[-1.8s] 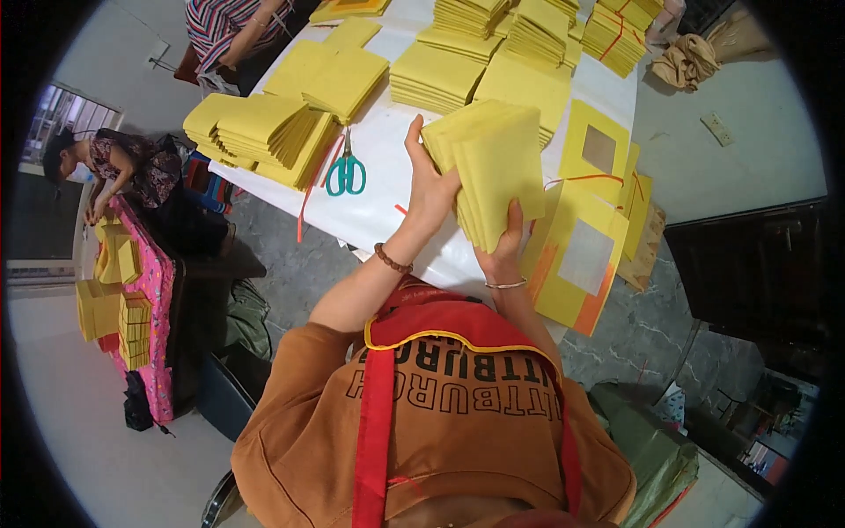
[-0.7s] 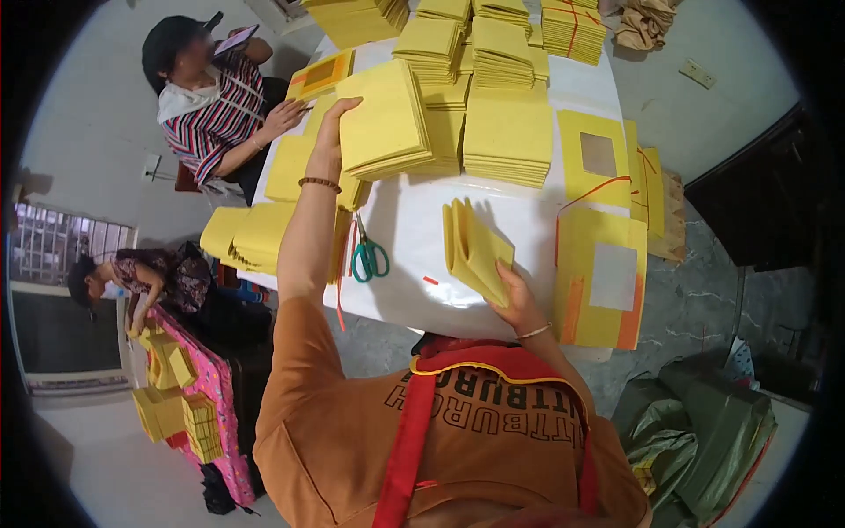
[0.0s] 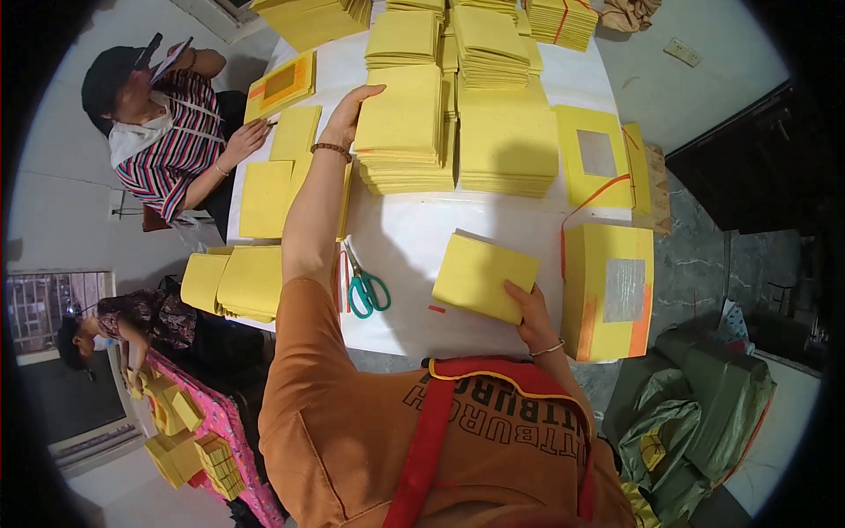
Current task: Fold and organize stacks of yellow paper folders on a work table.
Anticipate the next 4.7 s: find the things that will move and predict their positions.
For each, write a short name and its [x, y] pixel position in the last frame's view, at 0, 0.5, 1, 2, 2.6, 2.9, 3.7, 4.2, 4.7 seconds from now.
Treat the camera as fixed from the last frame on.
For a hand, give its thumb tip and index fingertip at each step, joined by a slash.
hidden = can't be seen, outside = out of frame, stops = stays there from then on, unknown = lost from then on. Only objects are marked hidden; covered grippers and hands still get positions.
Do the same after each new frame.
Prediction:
thick stack of folded yellow paper: [400, 116] [402, 110] [401, 147] stops
thin stack of folded yellow paper: [485, 277] [490, 282] [512, 283] [488, 256] [487, 245] [492, 252] stops
left hand: [382, 85]/[395, 90] [372, 84]/[369, 86] [481, 279]/[441, 225] [465, 268]/[442, 244] [481, 276]/[476, 253] [538, 291]/[529, 265] [568, 284]/[552, 257] [585, 349]/[599, 318] [588, 345]/[584, 337]
right hand: [506, 282]/[505, 269] [513, 288]/[512, 275] [538, 290]/[543, 257] unknown

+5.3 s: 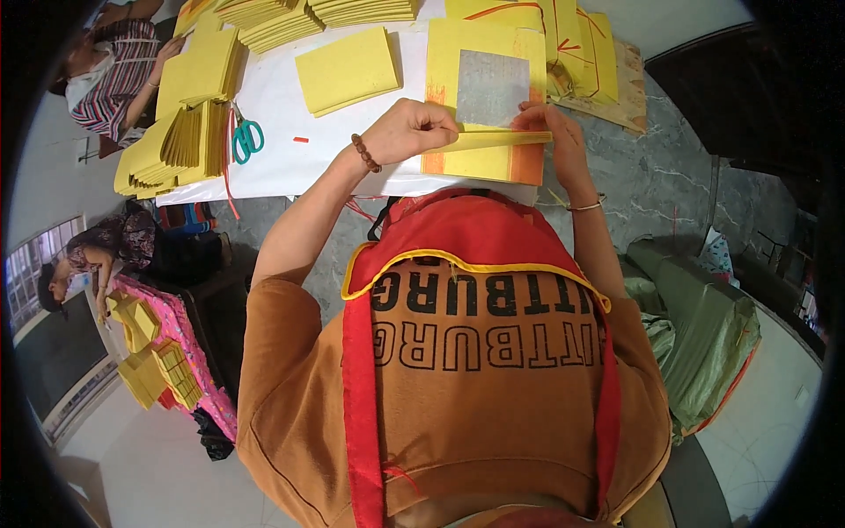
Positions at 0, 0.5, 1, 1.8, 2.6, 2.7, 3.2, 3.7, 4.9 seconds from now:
yellow paper sheets with silver square: [487, 100] [487, 99] [489, 94] [486, 111] [480, 108] [481, 107] [482, 107] [482, 111] [345, 74]
left hand: [452, 137]/[451, 141] [450, 127]/[449, 136] [440, 132]/[459, 105] [439, 121]/[440, 125] [439, 114]/[428, 119] [438, 113]/[426, 115] [504, 151]/[508, 103] [496, 168]/[506, 116] [387, 105]/[368, 69]
right hand: [550, 108]/[521, 121] [524, 139]/[517, 117] [529, 128]/[527, 102] [525, 140]/[524, 116] [522, 130]/[523, 111] [522, 130]/[523, 111] [521, 131]/[523, 113] [502, 188]/[508, 139] [554, 129]/[549, 113]

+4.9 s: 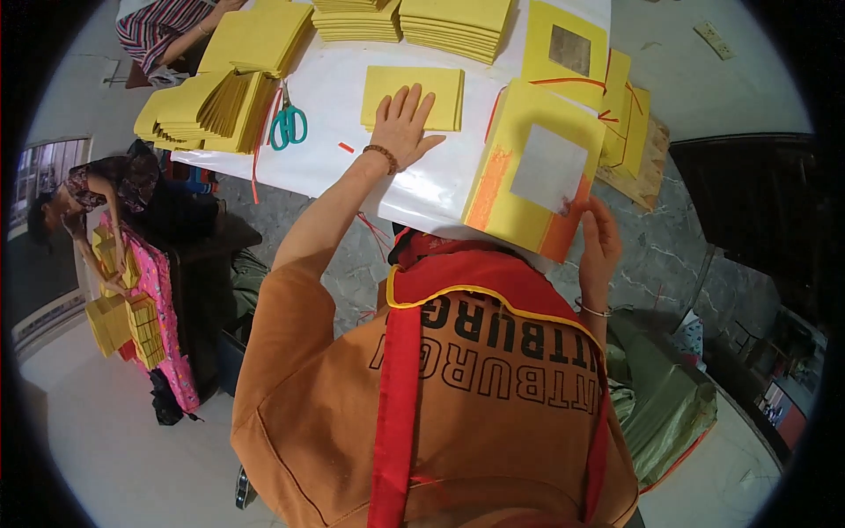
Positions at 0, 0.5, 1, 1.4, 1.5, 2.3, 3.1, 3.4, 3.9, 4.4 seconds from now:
yellow paper sheets with silver square: [539, 168] [539, 168] [539, 168] [542, 171] [544, 172] [543, 177] [542, 175] [542, 176] [546, 174] [537, 213]
left hand: [437, 138]/[431, 97] [477, 145]/[468, 102] [495, 164]/[485, 144] [495, 245]/[520, 211] [496, 243]/[521, 211] [517, 184]/[509, 188] [517, 186]/[511, 191] [515, 181]/[513, 189] [484, 186]/[518, 172] [483, 235]/[505, 227]
right hand: [589, 215]/[588, 198] [561, 219]/[567, 196] [587, 197]/[581, 173] [554, 238]/[553, 214] [559, 228]/[553, 217] [581, 219]/[570, 195] [560, 222]/[564, 198] [561, 223]/[563, 200] [570, 207]/[569, 193] [555, 256]/[553, 240]

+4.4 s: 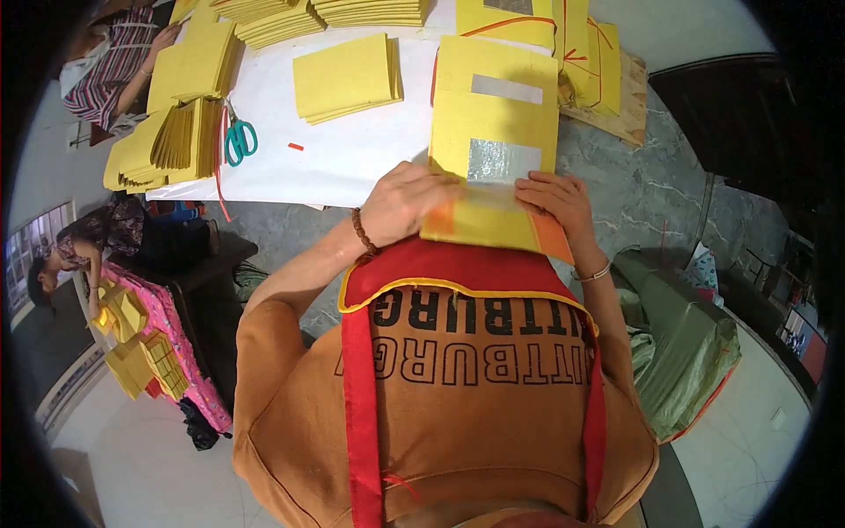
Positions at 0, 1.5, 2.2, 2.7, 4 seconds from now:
yellow paper sheets with silver square: [496, 169] [497, 143] [494, 144] [494, 143] [344, 75]
left hand: [442, 204]/[462, 191] [476, 163]/[490, 143] [499, 185]/[511, 140] [493, 179]/[512, 148] [364, 109]/[363, 62]
right hand: [528, 211]/[522, 195] [531, 165]/[533, 149] [501, 182]/[513, 146] [595, 158]/[571, 131] [546, 157]/[549, 140]

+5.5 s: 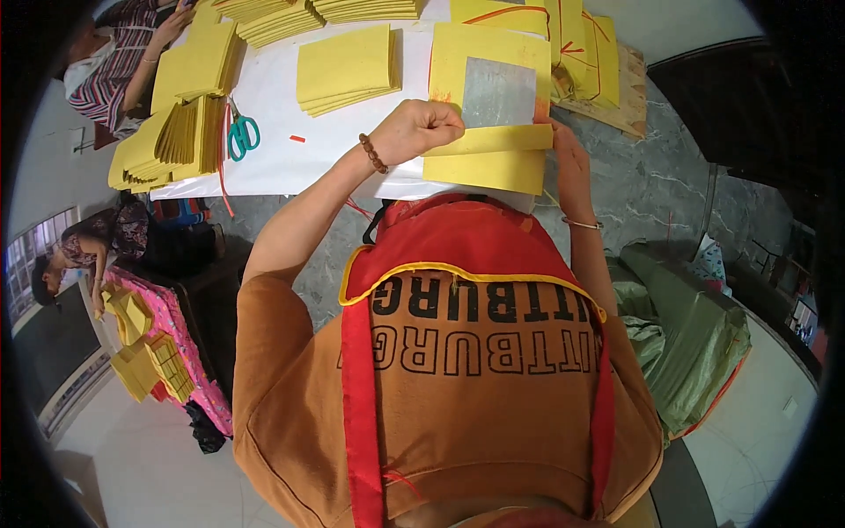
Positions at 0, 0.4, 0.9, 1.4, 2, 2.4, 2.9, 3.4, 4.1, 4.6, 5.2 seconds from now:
left hand: [458, 133]/[454, 140] [455, 132]/[458, 136] [462, 193]/[486, 165] [466, 164]/[476, 150] [453, 191]/[491, 161] [451, 191]/[491, 164] [456, 137]/[458, 138] [451, 133]/[458, 133] [450, 138]/[457, 139] [448, 140]/[454, 142] [446, 126]/[461, 113]
right hand: [554, 131]/[536, 125] [529, 151]/[530, 132] [540, 153]/[535, 133] [544, 152]/[538, 130] [531, 148]/[534, 132] [531, 147]/[534, 131] [554, 141]/[540, 119] [528, 154]/[535, 122] stops

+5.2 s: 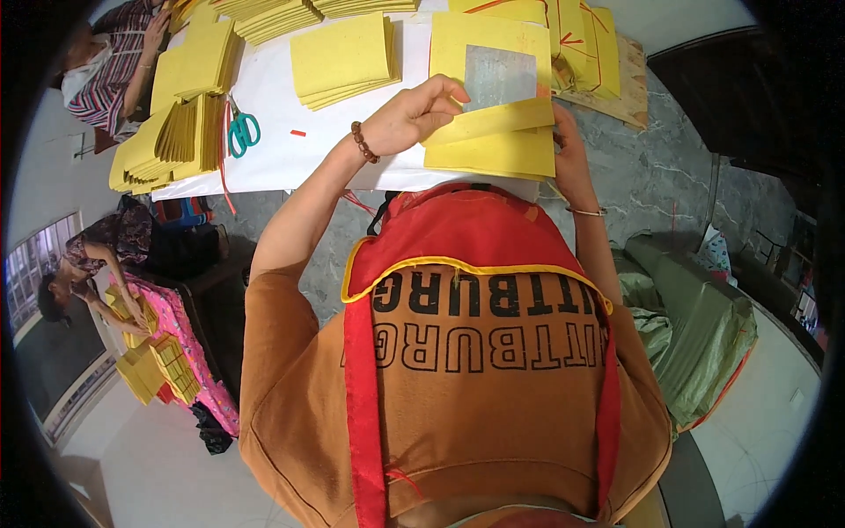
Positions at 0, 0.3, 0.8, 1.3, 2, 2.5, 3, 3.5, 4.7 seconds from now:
left hand: [447, 115]/[462, 101] [446, 114]/[463, 99] [449, 136]/[463, 136] [452, 149]/[464, 136] [450, 139]/[466, 132] [451, 142]/[466, 135] [451, 143]/[465, 134] [455, 155]/[481, 155] [464, 153]/[476, 138]
right hand: [527, 140]/[539, 99] [527, 140]/[537, 97] [532, 138]/[532, 115] [531, 140]/[532, 115] [526, 150]/[530, 113] [533, 167]/[532, 111] [526, 159]/[528, 109] [524, 146]/[526, 119] [532, 144]/[530, 110]

